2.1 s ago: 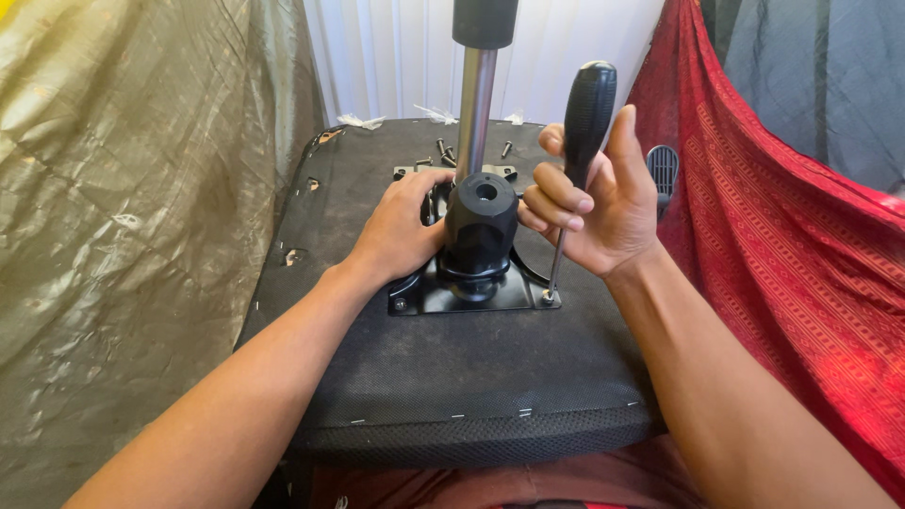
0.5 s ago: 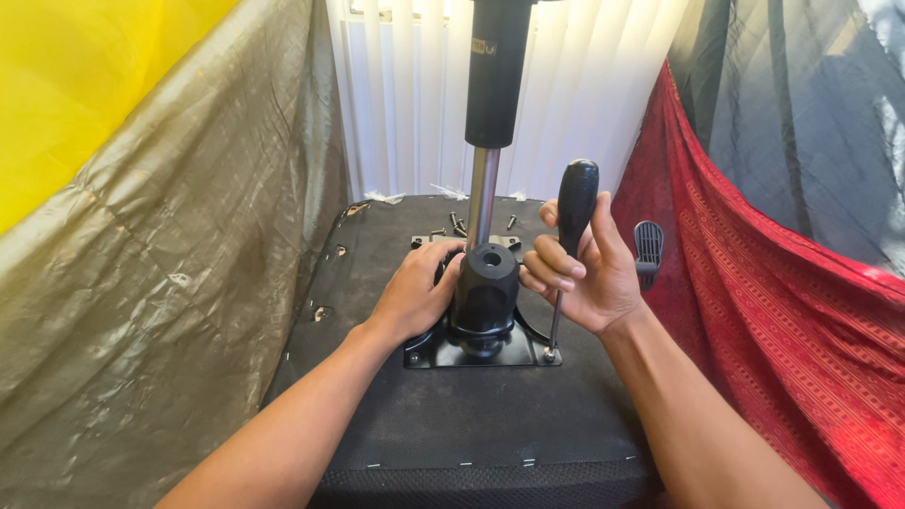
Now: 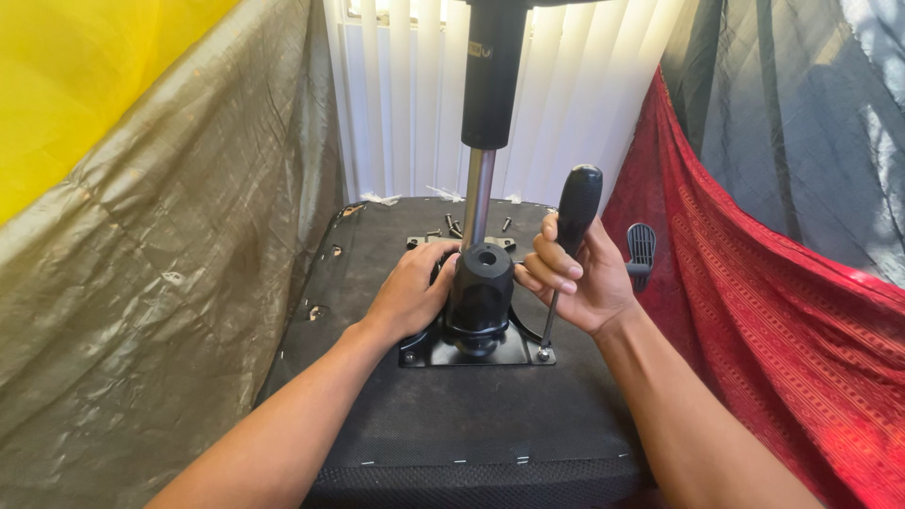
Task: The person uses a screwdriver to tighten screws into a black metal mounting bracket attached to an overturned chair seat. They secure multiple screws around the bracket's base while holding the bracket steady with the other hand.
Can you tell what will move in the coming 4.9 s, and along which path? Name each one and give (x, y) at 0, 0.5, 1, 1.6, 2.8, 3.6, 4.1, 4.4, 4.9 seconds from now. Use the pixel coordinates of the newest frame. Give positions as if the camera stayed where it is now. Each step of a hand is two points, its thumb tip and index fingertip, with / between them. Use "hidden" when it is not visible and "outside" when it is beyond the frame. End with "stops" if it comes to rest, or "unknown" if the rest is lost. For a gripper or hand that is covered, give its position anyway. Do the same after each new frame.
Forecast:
black-handled screwdriver: (566, 254) (567, 257) (563, 253) (562, 253) (554, 254) (554, 266) (557, 307) (559, 308) (566, 268)
small metal screw: (543, 353) (544, 357) (547, 353) (544, 353) (546, 354) (546, 350) (543, 352) (544, 352) (544, 316)
right hand: (584, 198)/(551, 233) (588, 200)/(555, 241) (596, 200)/(551, 237) (591, 200)/(549, 241) (584, 205)/(541, 238) (518, 259)/(527, 267) (533, 345)/(546, 329) (531, 346)/(543, 317) (549, 310)/(547, 277)

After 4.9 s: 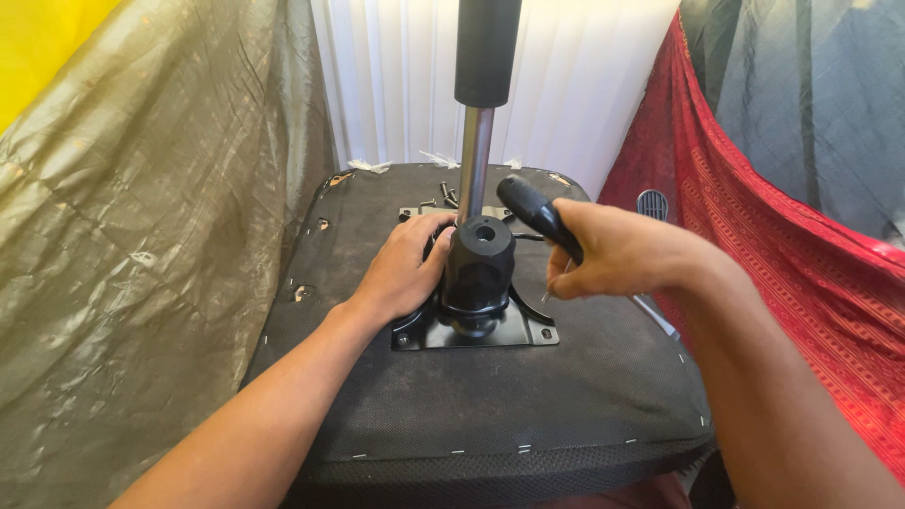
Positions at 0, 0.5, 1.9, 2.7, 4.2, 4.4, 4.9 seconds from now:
black-handled screwdriver: (570, 243) (558, 185) (529, 172) (579, 184) (618, 197) (614, 207) (612, 218)
black office chair seat with metal bracket and gas cylinder: (470, 320) (471, 318) (476, 315) (484, 307) (454, 294) (456, 297) (433, 298)
small metal screw: (546, 296) (521, 213) hidden hidden hidden hidden hidden
left hand: (451, 233)/(456, 217) (455, 236)/(458, 216) (457, 236)/(458, 215) (340, 259)/(284, 248) (325, 243)/(291, 242) (329, 241)/(294, 238) (315, 240)/(294, 231)
right hand: (551, 289)/(549, 253) (533, 207)/(546, 180) (516, 186)/(521, 184) (560, 201)/(592, 201) (595, 193)/(600, 222) (588, 205)/(592, 230) (582, 223)/(577, 242)

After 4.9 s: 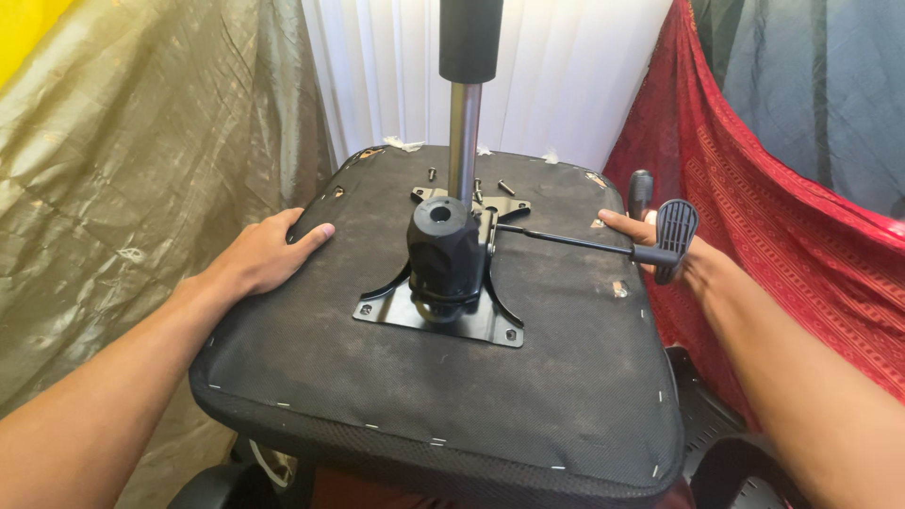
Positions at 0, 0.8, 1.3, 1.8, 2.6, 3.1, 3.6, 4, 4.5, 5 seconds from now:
black-handled screwdriver: (639, 209) (650, 223) (653, 209) (649, 219) (657, 235) (670, 238) (705, 202) (666, 138) (634, 188) (632, 212)
black office chair seat with metal bracket and gas cylinder: (445, 290) (438, 289) (443, 288) (427, 285) (425, 290) (436, 290) (430, 283) (442, 290) stops
left hand: (326, 229)/(307, 220) (297, 213)/(297, 208) (297, 238)/(254, 251) (285, 228)/(248, 241) (286, 231)/(252, 235) (297, 232)/(261, 237) (304, 244)/(261, 226) (367, 325)/(320, 329) (590, 275)/(583, 251) (626, 283)/(617, 269)
right hand: (606, 214)/(601, 235) (613, 223)/(606, 234) (620, 202)/(644, 227) (610, 217)/(607, 233) (617, 235)/(618, 253) (630, 236)/(633, 249) (663, 175)/(674, 215) (628, 84)/(629, 130) (644, 133)/(623, 149) (625, 163)/(615, 156)

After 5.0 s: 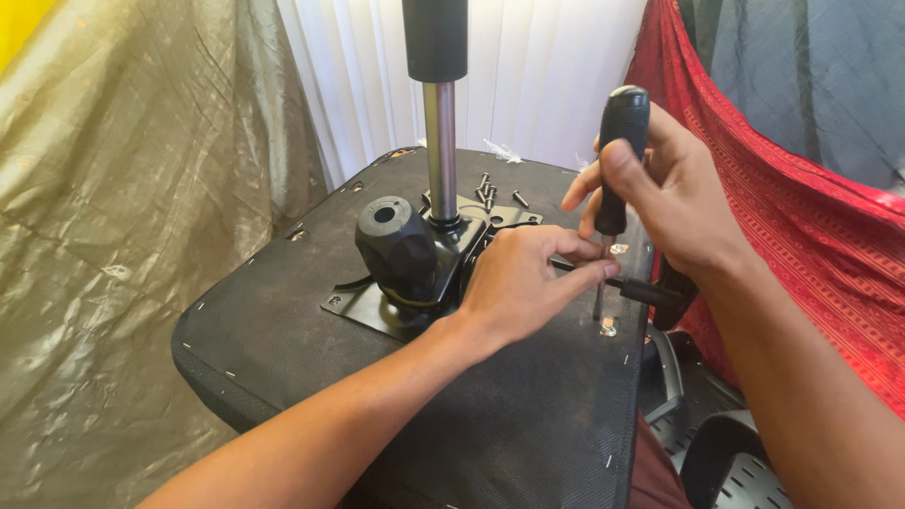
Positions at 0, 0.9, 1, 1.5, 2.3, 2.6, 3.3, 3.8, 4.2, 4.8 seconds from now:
black-handled screwdriver: (614, 198) (638, 207) (638, 207) (649, 204) (652, 209) (649, 211) (648, 208) (644, 212) stops
left hand: (614, 271)/(605, 257) (627, 281)/(612, 266) (625, 281)/(608, 271) (628, 287)/(617, 277) (626, 289)/(628, 271) (623, 289)/(624, 268) (618, 288)/(621, 263) (615, 291)/(616, 273) (613, 291)/(625, 263) (613, 294)/(626, 264)
right hand: (602, 149)/(593, 143) (646, 147)/(617, 152) (650, 146)/(617, 150) (669, 143)/(635, 158) (686, 137)/(634, 166) (680, 142)/(631, 158) (684, 146)/(623, 168) (683, 143)/(620, 177) (658, 151)/(624, 180) (683, 152)/(623, 183)

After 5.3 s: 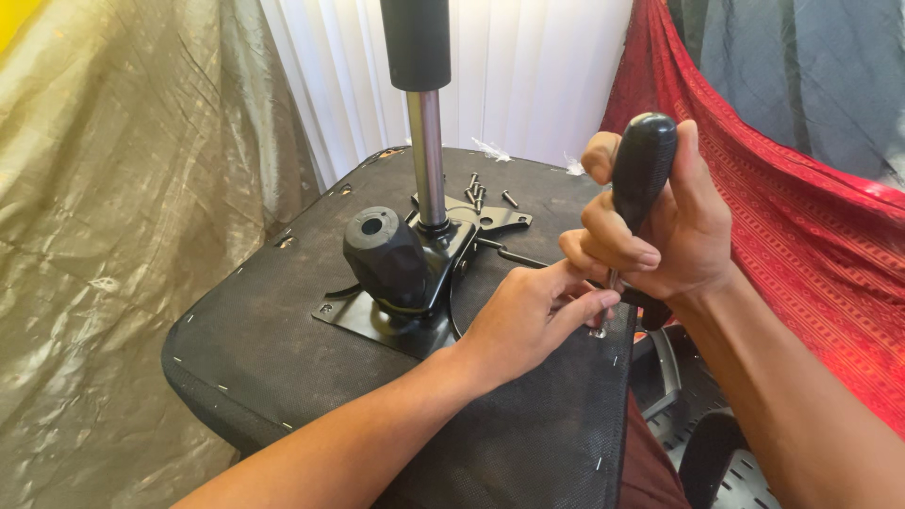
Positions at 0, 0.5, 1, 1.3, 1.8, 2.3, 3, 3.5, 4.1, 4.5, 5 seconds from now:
left hand: (610, 297)/(605, 292) (607, 303)/(618, 282) (608, 305)/(602, 294) (609, 300)/(614, 290) (612, 300)/(609, 291) (608, 298)/(619, 287) (604, 295)/(618, 274) (602, 294)/(618, 271) (608, 297)/(608, 285) stops
right hand: (704, 118)/(608, 183) (700, 116)/(633, 207) (685, 130)/(617, 220) (664, 136)/(598, 210) (701, 124)/(607, 172) (695, 118)/(612, 195) (726, 114)/(630, 201) (724, 114)/(621, 193) (719, 143)/(619, 171) (691, 145)/(599, 185) (686, 129)/(594, 181)

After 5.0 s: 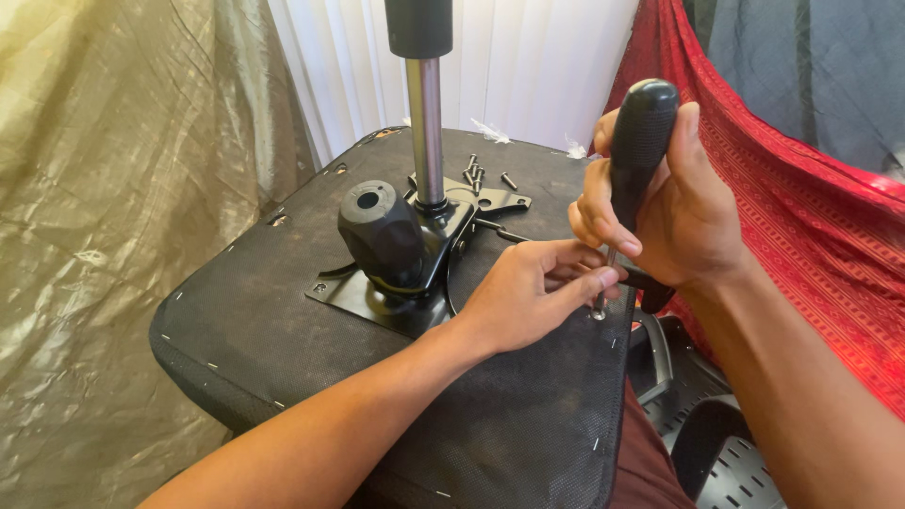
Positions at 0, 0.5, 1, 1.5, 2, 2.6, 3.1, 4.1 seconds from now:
black-handled screwdriver: (628, 191) (632, 191) (642, 190) (646, 185) (647, 187) (640, 201) (636, 197) (635, 189)
left hand: (606, 277)/(616, 274) (604, 281)/(619, 276) (607, 281)/(619, 275) (608, 281)/(613, 281) (606, 283)/(617, 280) (616, 287)/(624, 269) (608, 278)/(619, 262) (599, 269)/(616, 251)
right hand: (706, 110)/(607, 162) (695, 100)/(617, 173) (725, 100)/(626, 171) (754, 93)/(626, 146) (726, 94)/(638, 127) (737, 96)/(629, 144) (739, 90)/(618, 134) (716, 99)/(629, 133)

